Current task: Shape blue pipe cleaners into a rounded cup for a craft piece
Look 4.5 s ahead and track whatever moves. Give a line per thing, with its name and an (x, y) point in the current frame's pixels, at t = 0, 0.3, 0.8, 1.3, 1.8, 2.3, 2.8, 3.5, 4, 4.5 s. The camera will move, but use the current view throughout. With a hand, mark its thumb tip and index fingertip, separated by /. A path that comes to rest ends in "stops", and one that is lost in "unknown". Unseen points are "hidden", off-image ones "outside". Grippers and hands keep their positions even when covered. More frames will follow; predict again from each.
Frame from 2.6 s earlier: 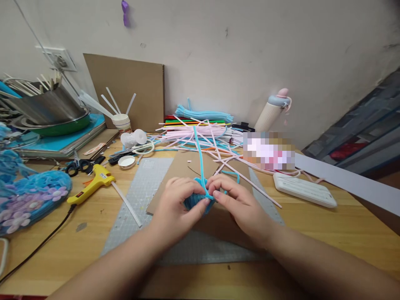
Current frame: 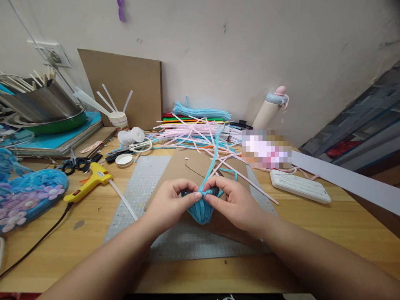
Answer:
blue pipe cleaner cup: (201, 208) (201, 208) (202, 208) (202, 211) (202, 209) (201, 205) (198, 193) (199, 193) (198, 195) (200, 198)
left hand: (203, 194)/(199, 198) (202, 197)/(199, 201) (206, 195)/(200, 201) (207, 198)/(201, 204) (203, 195)/(200, 201) (204, 199)/(198, 210) (208, 197)/(203, 209) (204, 196)/(202, 206) (204, 197)/(198, 209) (204, 197)/(198, 207)
right hand: (205, 196)/(203, 195) (206, 198)/(203, 198) (206, 200)/(203, 195) (206, 203)/(205, 200) (208, 201)/(204, 199) (208, 200)/(205, 201) (212, 194)/(210, 201) (210, 193)/(209, 200) (208, 197)/(207, 204) (211, 198)/(206, 197)

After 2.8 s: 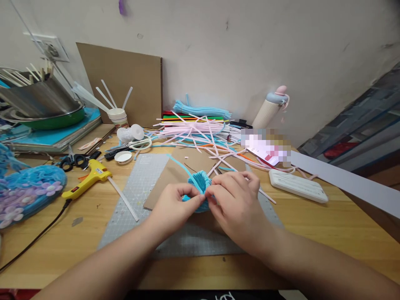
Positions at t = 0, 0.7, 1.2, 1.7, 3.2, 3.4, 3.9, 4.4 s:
blue pipe cleaner cup: (198, 191) (199, 191) (198, 193) (200, 196) (199, 207) (199, 201) (197, 199) (194, 194)
left hand: (207, 195)/(202, 207) (204, 194)/(202, 204) (203, 195)/(198, 206) (203, 195)/(198, 204) (207, 198)/(200, 209) (206, 192)/(201, 203) (205, 192)/(201, 202) (198, 185)/(198, 192)
right hand: (212, 193)/(209, 199) (209, 192)/(209, 198) (208, 195)/(206, 202) (211, 196)/(206, 195) (207, 199)/(210, 206) (207, 193)/(206, 194) (207, 194)/(204, 195) (209, 193)/(202, 192)

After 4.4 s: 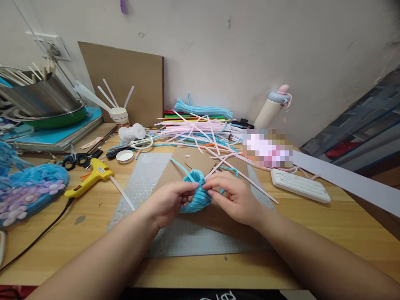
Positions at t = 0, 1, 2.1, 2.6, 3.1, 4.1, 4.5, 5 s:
blue pipe cleaner cup: (196, 193) (204, 197) (209, 203) (206, 204) (206, 214) (207, 218) stops
left hand: (201, 184)/(200, 191) (200, 188)/(204, 187) (202, 191)/(209, 187) (200, 190)/(207, 189) (203, 192)/(204, 191) (200, 192)/(201, 194) stops
right hand: (211, 192)/(204, 191) (212, 181)/(212, 183) (216, 198)/(208, 196) (211, 184)/(209, 185) (205, 186)/(205, 191) (212, 191)/(205, 192) (212, 191)/(206, 192) (211, 188)/(203, 189)

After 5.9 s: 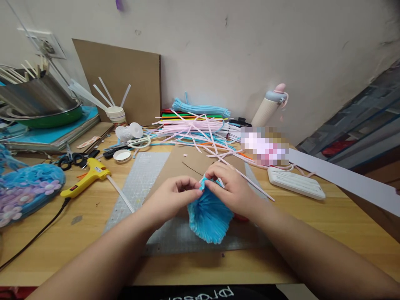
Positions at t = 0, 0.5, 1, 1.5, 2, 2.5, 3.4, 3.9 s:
blue pipe cleaner cup: (209, 214) (205, 210) (209, 213) (223, 215) (237, 210) (210, 219) (203, 198) (203, 192)
left hand: (202, 192)/(201, 193) (201, 185)/(200, 185) (200, 193)/(199, 188) (196, 184)/(201, 187) (205, 188)/(203, 192) (205, 188)/(198, 194) (201, 181)/(199, 186) (202, 186)/(201, 181)
right hand: (206, 182)/(208, 184) (203, 184)/(201, 183) (200, 187)/(199, 185) (202, 187)/(201, 193) (196, 191)/(199, 202) (209, 197)/(209, 199) (202, 201)/(206, 182) (211, 189)/(209, 186)

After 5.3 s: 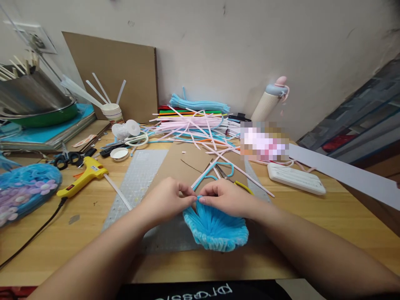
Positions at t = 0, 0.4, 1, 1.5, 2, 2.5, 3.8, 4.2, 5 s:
blue pipe cleaner cup: (215, 225) (215, 222) (217, 227) (217, 222) (199, 210) (204, 208) (204, 209) (205, 214) (208, 213)
left hand: (196, 199)/(195, 203) (198, 191)/(195, 197) (200, 195)/(196, 204) (199, 182)/(194, 189) (199, 182)/(197, 183) (201, 184)/(200, 182) (197, 188)/(200, 187) (195, 190)/(198, 193) (195, 196)/(195, 203)
right hand: (200, 200)/(201, 207) (201, 196)/(201, 202) (203, 198)/(198, 201) (204, 191)/(203, 195) (204, 187)/(204, 189) (199, 182)/(206, 182) (202, 181)/(204, 184) (201, 188)/(201, 187) (209, 199)/(197, 206)

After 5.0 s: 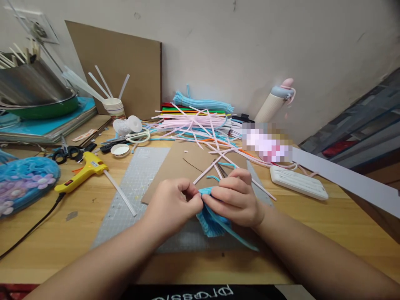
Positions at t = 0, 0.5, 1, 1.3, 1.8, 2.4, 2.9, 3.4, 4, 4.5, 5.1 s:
blue pipe cleaner cup: (212, 215) (216, 215) (213, 214) (214, 214) (215, 213) (219, 218) (218, 221) (223, 232) (218, 248) (197, 230) (192, 229)
left hand: (198, 197)/(198, 204) (203, 196)/(202, 202) (202, 189)/(201, 191) (205, 185)/(200, 187) (203, 188)/(200, 189) (207, 190)/(203, 192) (206, 189)/(202, 191) (207, 194)/(203, 194) (204, 194)/(200, 196) (207, 196)/(202, 190) (199, 196)/(199, 195)
right hand: (212, 200)/(200, 208) (208, 199)/(205, 193) (206, 192)/(204, 191) (207, 191)/(203, 187) (207, 191)/(202, 188) (209, 192)/(205, 189) (211, 195)/(204, 191) (209, 200)/(210, 205) (211, 199)/(206, 205) (208, 197)/(207, 198) (208, 201)/(206, 200)

